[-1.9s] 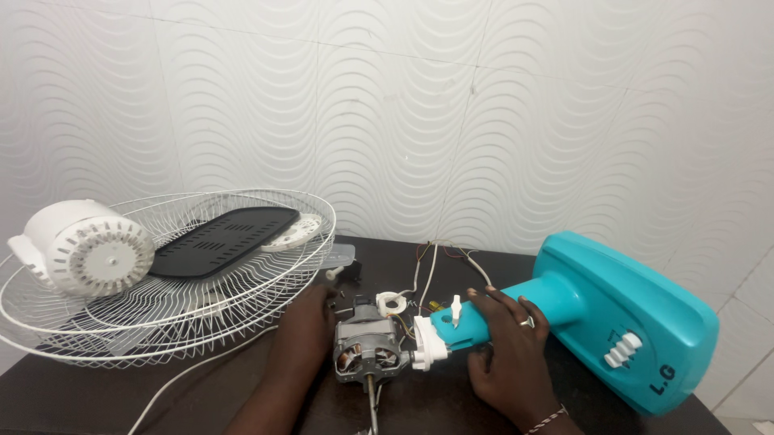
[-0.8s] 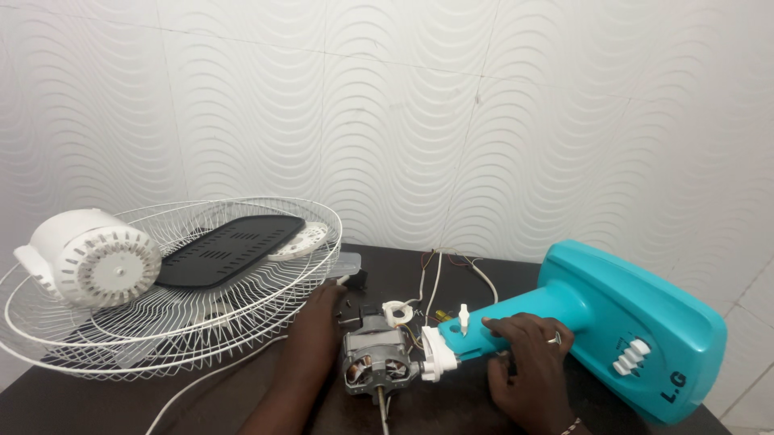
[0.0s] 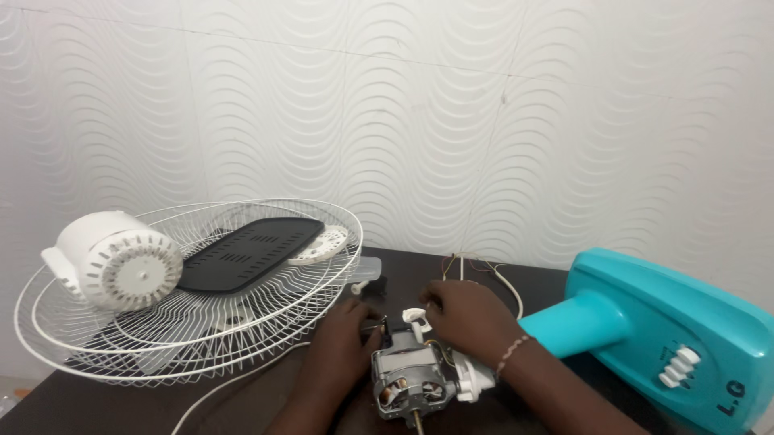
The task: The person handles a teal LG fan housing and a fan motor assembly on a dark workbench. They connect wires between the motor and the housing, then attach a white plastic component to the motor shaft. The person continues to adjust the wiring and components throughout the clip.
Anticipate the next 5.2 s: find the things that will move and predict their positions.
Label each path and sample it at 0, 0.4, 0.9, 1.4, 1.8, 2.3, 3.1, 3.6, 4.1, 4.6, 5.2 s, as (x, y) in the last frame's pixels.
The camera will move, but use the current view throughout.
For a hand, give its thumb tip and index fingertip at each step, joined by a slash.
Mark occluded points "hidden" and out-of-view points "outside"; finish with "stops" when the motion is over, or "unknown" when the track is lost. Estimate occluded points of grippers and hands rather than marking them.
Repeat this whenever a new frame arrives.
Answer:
white plastic pin with black fitting: (368, 286) (368, 286) (368, 286) (379, 292) (383, 288) (403, 294) (409, 303) (407, 302) (401, 312) (395, 308) (400, 305)
left hand: (382, 332)/(377, 319) (374, 318)/(367, 290) (386, 310)/(371, 279) (375, 307)/(380, 298) (376, 305)/(382, 290) (378, 307)/(377, 289) (390, 311)/(385, 297) (385, 304)/(384, 303) (376, 300)/(367, 322) (366, 299)/(362, 324) (376, 302)/(376, 313)
right hand: (430, 305)/(427, 299) (409, 298)/(406, 295) (409, 296)/(408, 293) (421, 300)/(418, 292) (428, 299)/(427, 287) (410, 304)/(406, 277) (411, 317)/(410, 300) (411, 312)/(414, 296) (410, 326)/(410, 297) (401, 317)/(402, 290) (425, 310)/(421, 301)

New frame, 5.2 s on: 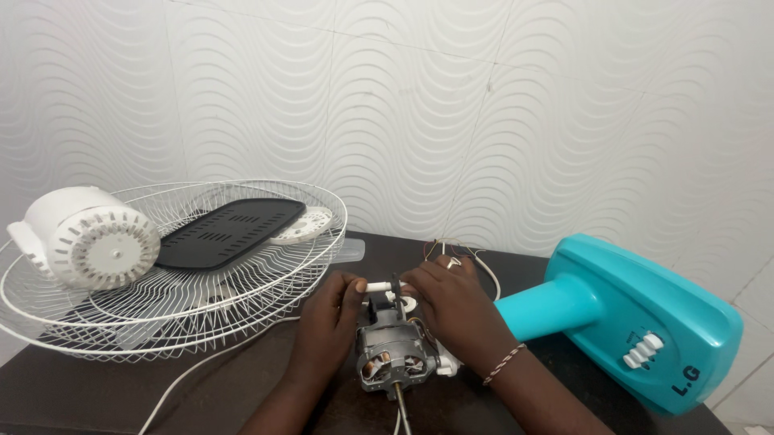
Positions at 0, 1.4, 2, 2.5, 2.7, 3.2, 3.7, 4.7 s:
white plastic pin with black fitting: (385, 286) (390, 293) (390, 291) (394, 295) (402, 295) (415, 313) (431, 350) (433, 348)
left hand: (361, 284)/(361, 295) (372, 294)/(365, 303) (377, 292)/(371, 281) (378, 298)/(355, 302) (388, 292)/(368, 298) (394, 308)/(391, 304) (412, 360)/(418, 328) (409, 348)/(407, 330)
right hand: (409, 292)/(406, 283) (415, 296)/(414, 284) (417, 289)/(412, 292) (425, 295)/(418, 296) (433, 297)/(430, 300) (445, 324)/(439, 303) (469, 372)/(457, 351) (465, 366)/(457, 349)

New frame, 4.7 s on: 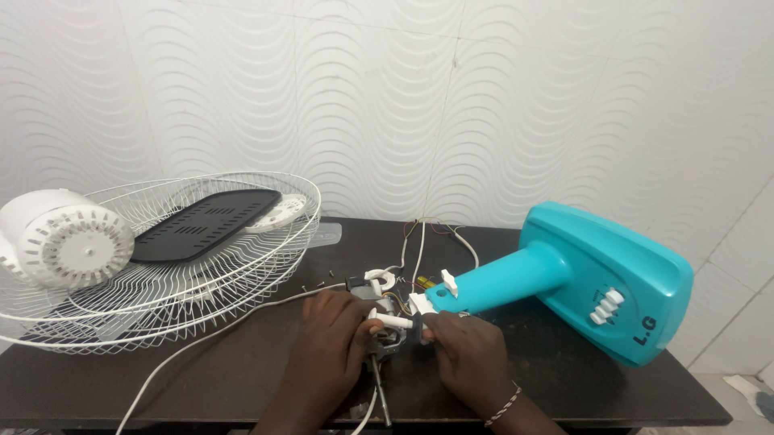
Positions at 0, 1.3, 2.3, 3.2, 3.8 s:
white plastic pin with black fitting: (402, 323) (409, 327) (401, 292) (418, 319) (389, 319)
left hand: (376, 324)/(374, 307) (378, 330)/(372, 322) (411, 305)/(414, 281) (400, 338)/(403, 304) (373, 310)/(374, 285)
right hand: (436, 338)/(427, 322) (436, 339)/(431, 325) (415, 317)/(421, 307) (404, 322)/(411, 306) (401, 322)/(410, 332)

